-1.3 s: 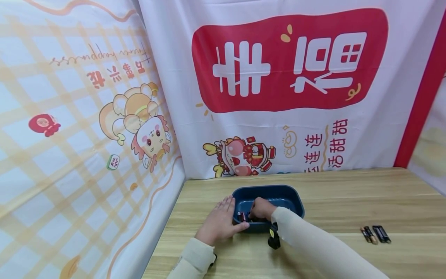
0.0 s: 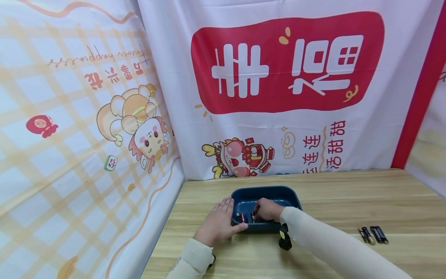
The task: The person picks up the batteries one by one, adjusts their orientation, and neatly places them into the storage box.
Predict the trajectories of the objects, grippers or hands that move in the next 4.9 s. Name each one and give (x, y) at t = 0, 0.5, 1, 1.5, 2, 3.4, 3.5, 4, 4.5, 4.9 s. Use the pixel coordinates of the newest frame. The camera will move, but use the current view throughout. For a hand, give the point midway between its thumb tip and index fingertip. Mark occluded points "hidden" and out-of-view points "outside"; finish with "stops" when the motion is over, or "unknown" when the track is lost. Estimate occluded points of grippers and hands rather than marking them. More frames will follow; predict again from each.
right hand: (251, 215) (261, 214) (270, 210) (282, 205) (296, 204) (338, 206) (341, 207) (355, 209) (370, 211) (377, 215)

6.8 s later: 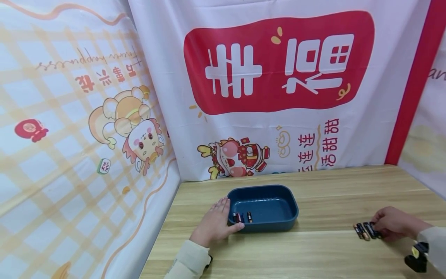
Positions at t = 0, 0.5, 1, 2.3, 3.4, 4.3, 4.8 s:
black battery: hidden hidden (377, 224) (355, 211) (327, 205) (306, 199) (298, 198)

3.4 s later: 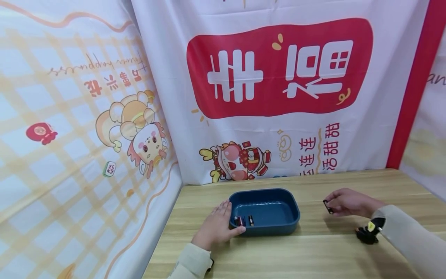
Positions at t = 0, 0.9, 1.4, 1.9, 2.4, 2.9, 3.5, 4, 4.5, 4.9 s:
black battery: (328, 207) (307, 201) (299, 201) (293, 201) (286, 202) (279, 206) (273, 210) (267, 212) (263, 215) (259, 217)
right hand: (321, 204) (301, 197) (294, 197) (287, 197) (280, 198) (273, 202) (267, 205) (262, 207) (257, 209) (253, 212)

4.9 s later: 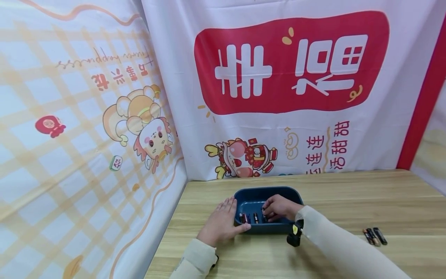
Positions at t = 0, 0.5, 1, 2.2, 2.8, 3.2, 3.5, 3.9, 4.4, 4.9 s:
right hand: (259, 210) (256, 214) (255, 215) (253, 217) (254, 216) (256, 215) (257, 215) (259, 216) (265, 213) (277, 206)

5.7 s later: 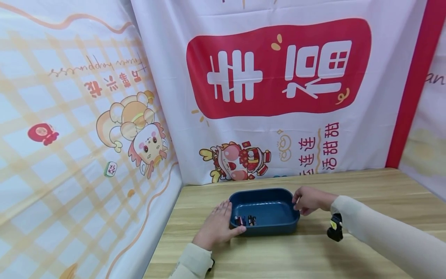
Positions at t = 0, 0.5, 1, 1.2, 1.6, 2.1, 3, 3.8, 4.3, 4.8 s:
right hand: (290, 206) (299, 204) (313, 201) (319, 199) (332, 199) (347, 206) (364, 220) (362, 226) stops

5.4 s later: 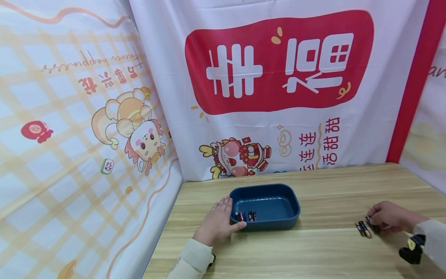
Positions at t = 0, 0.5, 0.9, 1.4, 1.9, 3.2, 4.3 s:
black battery: (373, 225) (369, 218) (362, 213) (353, 208) (339, 203) (308, 195) (288, 196)
right hand: (365, 220) (363, 215) (355, 211) (345, 206) (332, 201) (302, 192) (282, 193)

